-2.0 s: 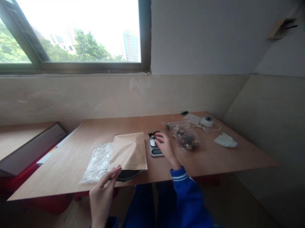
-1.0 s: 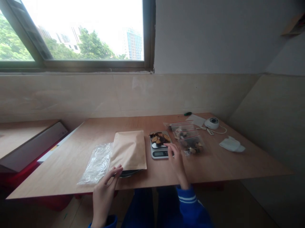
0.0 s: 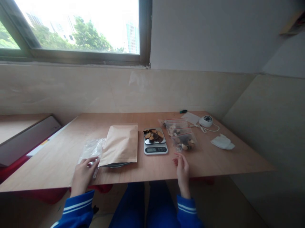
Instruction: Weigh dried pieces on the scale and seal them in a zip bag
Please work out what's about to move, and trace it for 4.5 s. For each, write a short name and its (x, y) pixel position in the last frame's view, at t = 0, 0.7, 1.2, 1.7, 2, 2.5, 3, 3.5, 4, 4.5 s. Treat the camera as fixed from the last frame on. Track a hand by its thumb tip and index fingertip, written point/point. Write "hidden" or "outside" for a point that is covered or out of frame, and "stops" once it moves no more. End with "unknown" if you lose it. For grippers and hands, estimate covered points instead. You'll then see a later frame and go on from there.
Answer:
brown kraft paper pouch: (121, 145) (131, 141) (124, 141) (119, 139) stops
clear zip bag with red seal: (91, 156) (101, 150) (95, 160) (106, 159) (119, 165) (119, 166) (118, 170) (129, 169) (141, 160) (143, 156)
right hand: (180, 155)/(175, 154) (138, 165)/(136, 156) (118, 170)/(114, 159) (121, 163)/(118, 162) (135, 160)/(137, 166) (131, 152)/(137, 142) (152, 141)/(150, 133) (159, 139)/(156, 135) (161, 136)/(158, 134) (165, 133)/(162, 131)

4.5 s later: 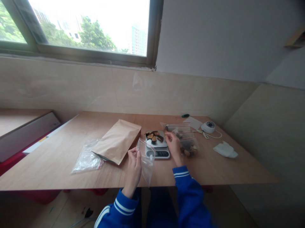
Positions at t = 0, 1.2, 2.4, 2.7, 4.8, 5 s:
clear zip bag with red seal: (146, 160) (143, 164) (141, 164) (140, 165) (138, 169) (138, 170)
bunch of dried brown pieces: (154, 137) (152, 136) (143, 146) (138, 152) (136, 164) (137, 166)
left hand: (138, 151)/(138, 151) (133, 153)/(134, 153) (133, 152)/(134, 153) (131, 153)/(133, 153) (127, 157)/(128, 156) unknown
right hand: (167, 137)/(165, 135) (153, 139)/(151, 133) (146, 146)/(143, 145) (141, 153)/(137, 149) (138, 155)/(129, 151) (138, 155)/(129, 150)

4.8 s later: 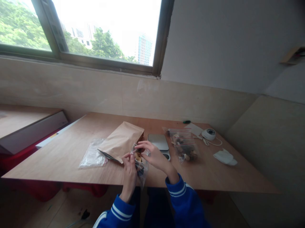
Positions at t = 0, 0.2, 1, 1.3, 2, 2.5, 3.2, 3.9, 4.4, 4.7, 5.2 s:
clear zip bag with red seal: (140, 167) (140, 168) (142, 174) (145, 173) (145, 173) (149, 167) (149, 170) (148, 175) stops
bunch of dried brown pieces: (139, 162) (140, 165) (142, 176) (145, 173) (144, 177) (148, 169) (154, 173) (151, 178) (152, 180) (152, 180) (150, 179)
right hand: (141, 154)/(134, 149) (142, 154)/(134, 149) (151, 153)/(151, 153) (161, 153)/(161, 154) (163, 162)/(163, 163) (161, 163)/(157, 160) (171, 164)/(164, 162) (171, 165)/(166, 165) (172, 167)/(168, 169) (171, 167)/(167, 170) (168, 165)/(163, 168)

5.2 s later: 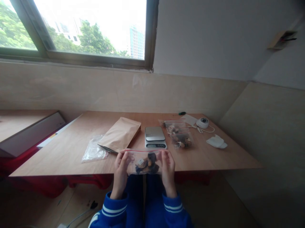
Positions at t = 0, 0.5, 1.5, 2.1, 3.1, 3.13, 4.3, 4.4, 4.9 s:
left hand: (129, 152)/(130, 152) (132, 153)/(131, 156) (131, 155)/(131, 154) (133, 156)/(132, 155) (137, 158)/(137, 158) (137, 158)/(137, 157) (137, 159)/(137, 160) stops
right hand: (163, 151)/(159, 154) (157, 152)/(154, 153) (158, 153)/(155, 154) (154, 154)/(152, 155) (151, 157)/(149, 157) (151, 157)/(149, 157) (152, 157)/(150, 158) (151, 157)/(150, 158) (148, 158)/(147, 157)

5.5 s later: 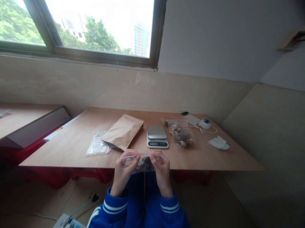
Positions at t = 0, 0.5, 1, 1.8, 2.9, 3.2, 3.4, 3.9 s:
clear zip bag with red seal: (144, 163) (142, 164) (144, 163) (142, 164) (135, 172) (140, 176) (139, 178) (156, 158)
bunch of dried brown pieces: (144, 165) (142, 166) (144, 165) (143, 166) (137, 175) (141, 178) (140, 181) (157, 160)
left hand: (140, 156)/(139, 157) (138, 156)/(137, 157) (143, 156)/(141, 158) (142, 156)/(142, 158) (132, 162)/(133, 162) (122, 158)/(134, 163) (119, 158)/(133, 158) (123, 157)/(134, 154)
right hand: (150, 154)/(150, 157) (147, 159)/(143, 152) (148, 155)/(148, 156) (145, 157)/(145, 156) (146, 159)/(140, 164) (156, 157)/(148, 166) (156, 162)/(146, 168) (166, 158)/(167, 154)

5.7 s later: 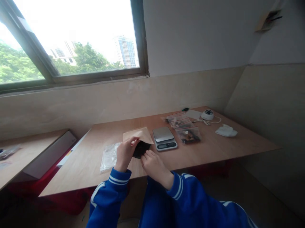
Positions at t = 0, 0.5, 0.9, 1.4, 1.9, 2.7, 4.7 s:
handful of dried brown pieces: hidden hidden hidden (142, 151) (141, 146) (164, 134) (164, 134)
left hand: (138, 140)/(139, 139) (147, 147)/(147, 146) (146, 145)/(147, 144) (142, 143)/(143, 140) (141, 138)/(141, 136) (140, 143)/(140, 140) (140, 143)/(140, 141)
right hand: (142, 159)/(141, 158) (130, 151)/(125, 149) unknown

